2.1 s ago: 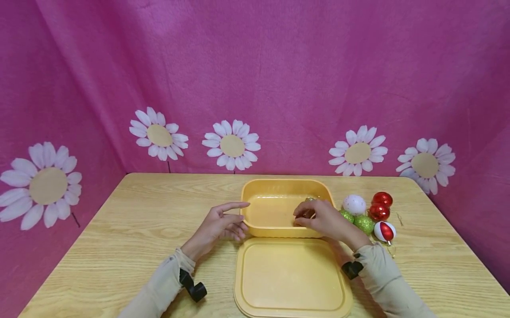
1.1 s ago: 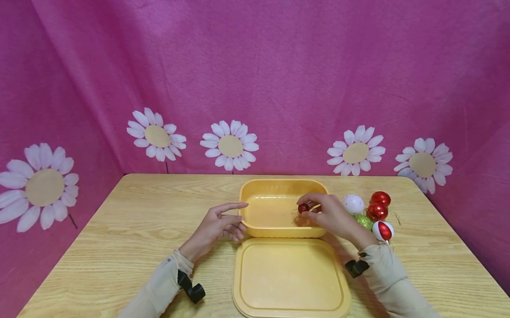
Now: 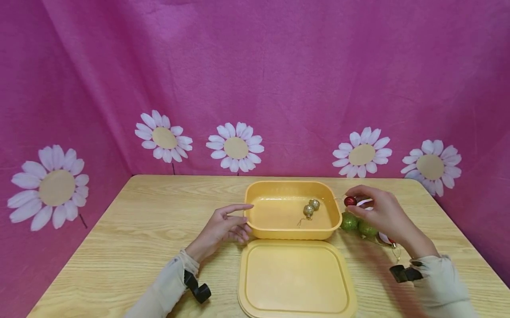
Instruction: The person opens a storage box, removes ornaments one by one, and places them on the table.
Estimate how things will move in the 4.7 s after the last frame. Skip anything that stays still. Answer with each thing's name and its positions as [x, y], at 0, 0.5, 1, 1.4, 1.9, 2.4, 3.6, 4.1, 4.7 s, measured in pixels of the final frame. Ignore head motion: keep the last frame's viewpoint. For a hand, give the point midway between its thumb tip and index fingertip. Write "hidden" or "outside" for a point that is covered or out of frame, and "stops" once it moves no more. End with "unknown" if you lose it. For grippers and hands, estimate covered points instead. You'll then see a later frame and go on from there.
small shiny red ball ornament: [350, 201] [371, 202] [375, 210] [372, 214] hidden hidden [374, 216] stops
right hand: [344, 200] [367, 202] [369, 208] [370, 209] [367, 206] [354, 204] [313, 201] [307, 207] [307, 213]

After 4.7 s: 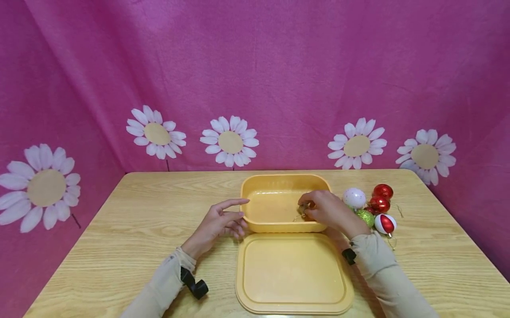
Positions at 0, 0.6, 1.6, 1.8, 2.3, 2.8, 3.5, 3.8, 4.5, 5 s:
small gold glitter ball ornament: [303, 208] [301, 210] [304, 207] [305, 206] [310, 196] [337, 184] [338, 201] stops
right hand: [303, 207] [300, 207] [302, 204] [304, 202] [313, 193] [335, 182] [339, 190] [339, 190] [331, 187] [315, 195]

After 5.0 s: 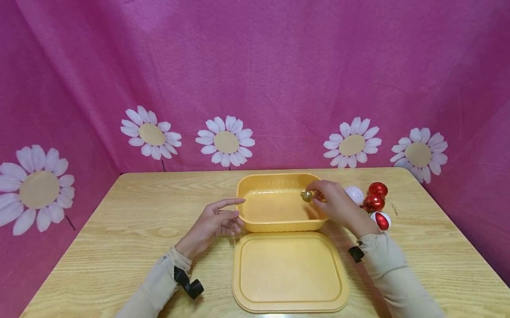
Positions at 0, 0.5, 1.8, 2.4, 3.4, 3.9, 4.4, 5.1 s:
small gold glitter ball ornament: [307, 195] hidden [273, 214] hidden [291, 211] [297, 199] [331, 189] [361, 181]
right hand: [311, 194] [298, 194] [277, 211] [285, 219] [289, 207] [294, 199] [326, 189] [356, 180]

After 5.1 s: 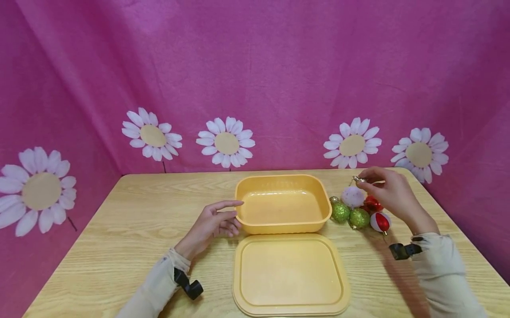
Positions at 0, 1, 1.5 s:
small gold glitter ball ornament: [361, 181] [367, 188] [365, 197]
right hand: [356, 181] [364, 183] [360, 193]

